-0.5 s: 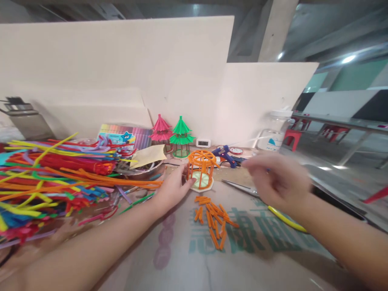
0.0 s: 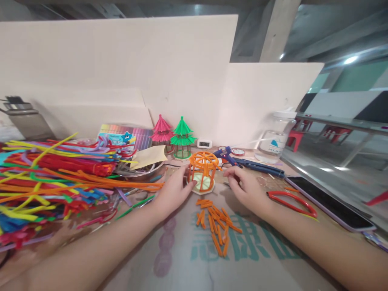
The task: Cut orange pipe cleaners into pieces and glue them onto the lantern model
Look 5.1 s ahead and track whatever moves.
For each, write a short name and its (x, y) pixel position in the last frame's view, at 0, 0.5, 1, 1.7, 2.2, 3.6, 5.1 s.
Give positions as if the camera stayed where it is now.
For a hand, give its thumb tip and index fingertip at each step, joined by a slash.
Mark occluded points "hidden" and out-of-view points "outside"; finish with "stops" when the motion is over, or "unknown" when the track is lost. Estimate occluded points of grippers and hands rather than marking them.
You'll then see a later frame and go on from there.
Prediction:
right hand: (231, 178)/(225, 178) (229, 175)/(229, 177) (219, 192)/(221, 173) (217, 189)/(218, 178) (219, 186)/(218, 175) (244, 230)/(244, 226) (226, 202)/(224, 186)

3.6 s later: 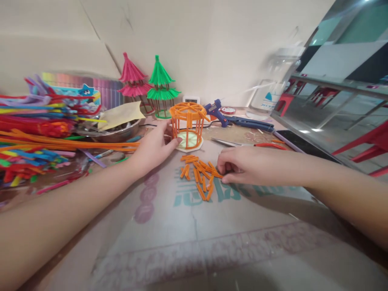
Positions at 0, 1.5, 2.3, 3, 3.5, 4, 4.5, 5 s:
right hand: (225, 180)/(225, 176) (206, 154)/(205, 137) (201, 149)/(203, 127) (204, 144)/(201, 127) (204, 145)/(201, 130) (206, 146)/(199, 129) (213, 130)/(222, 145) (215, 123)/(217, 115)

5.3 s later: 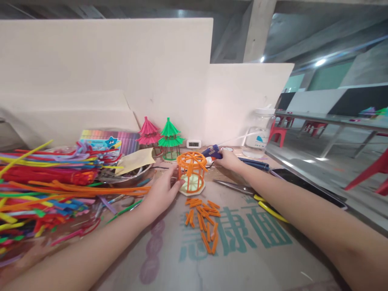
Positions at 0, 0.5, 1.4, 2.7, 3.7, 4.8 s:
blue hot glue gun: (212, 153) (239, 169) (233, 188) (236, 186) (236, 186) (211, 152)
right hand: (215, 162)/(215, 158) (235, 171)/(231, 169) (228, 191)/(228, 182) (228, 191)/(227, 184) (227, 191)/(227, 182) (209, 158)/(213, 160)

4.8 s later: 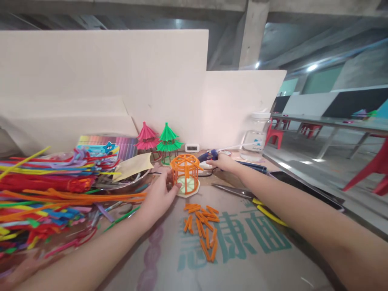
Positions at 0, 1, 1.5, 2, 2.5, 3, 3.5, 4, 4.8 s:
orange pipe cleaner lantern model: (186, 175) (188, 175) (190, 175) (192, 174) stops
short orange pipe cleaner piece: hidden (210, 206) (206, 173) (206, 176) (205, 176) (206, 178) (208, 180) (207, 179) hidden
right hand: (208, 163)/(211, 164) (217, 205)/(216, 207) (208, 173)/(211, 176) (208, 179)/(215, 183) (206, 177)/(213, 176) (207, 181)/(208, 188) (205, 186)/(211, 193) (207, 184)/(211, 187) (213, 177)/(211, 170)

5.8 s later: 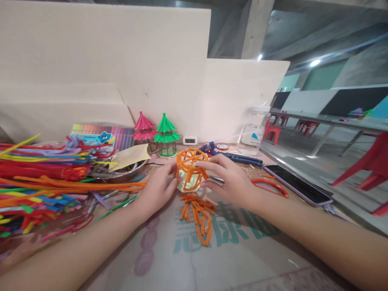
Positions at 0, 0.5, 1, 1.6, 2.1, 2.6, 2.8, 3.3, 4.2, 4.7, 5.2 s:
left hand: (180, 177)/(185, 162) (180, 177)/(184, 161) (180, 177)/(185, 164) (180, 177)/(184, 164) (181, 177)/(183, 164) (180, 179)/(183, 164) (181, 180)/(183, 164) (182, 180)/(184, 165) (179, 176)/(177, 164) (179, 176)/(179, 165) (180, 176)/(181, 164)
right hand: (202, 183)/(196, 166) (205, 182)/(200, 166) (203, 183)/(204, 168) (207, 179)/(199, 171) (204, 180)/(204, 169) (208, 176)/(208, 177) (208, 175)/(210, 177) (205, 181)/(198, 176) (200, 186)/(199, 189) (209, 168)/(208, 183) (206, 172)/(204, 188)

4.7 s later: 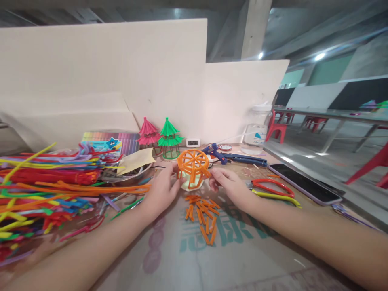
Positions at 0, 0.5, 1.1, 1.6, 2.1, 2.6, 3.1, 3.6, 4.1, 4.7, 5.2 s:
right hand: (212, 169)/(211, 184) (209, 173)/(207, 188) (206, 173)/(206, 188) (211, 169)/(203, 185) (207, 173)/(208, 187) (209, 170)/(209, 187) (212, 182)/(205, 172) (211, 179)/(210, 176) (211, 179)/(207, 175) (210, 178)/(209, 180) (211, 178)/(205, 174)

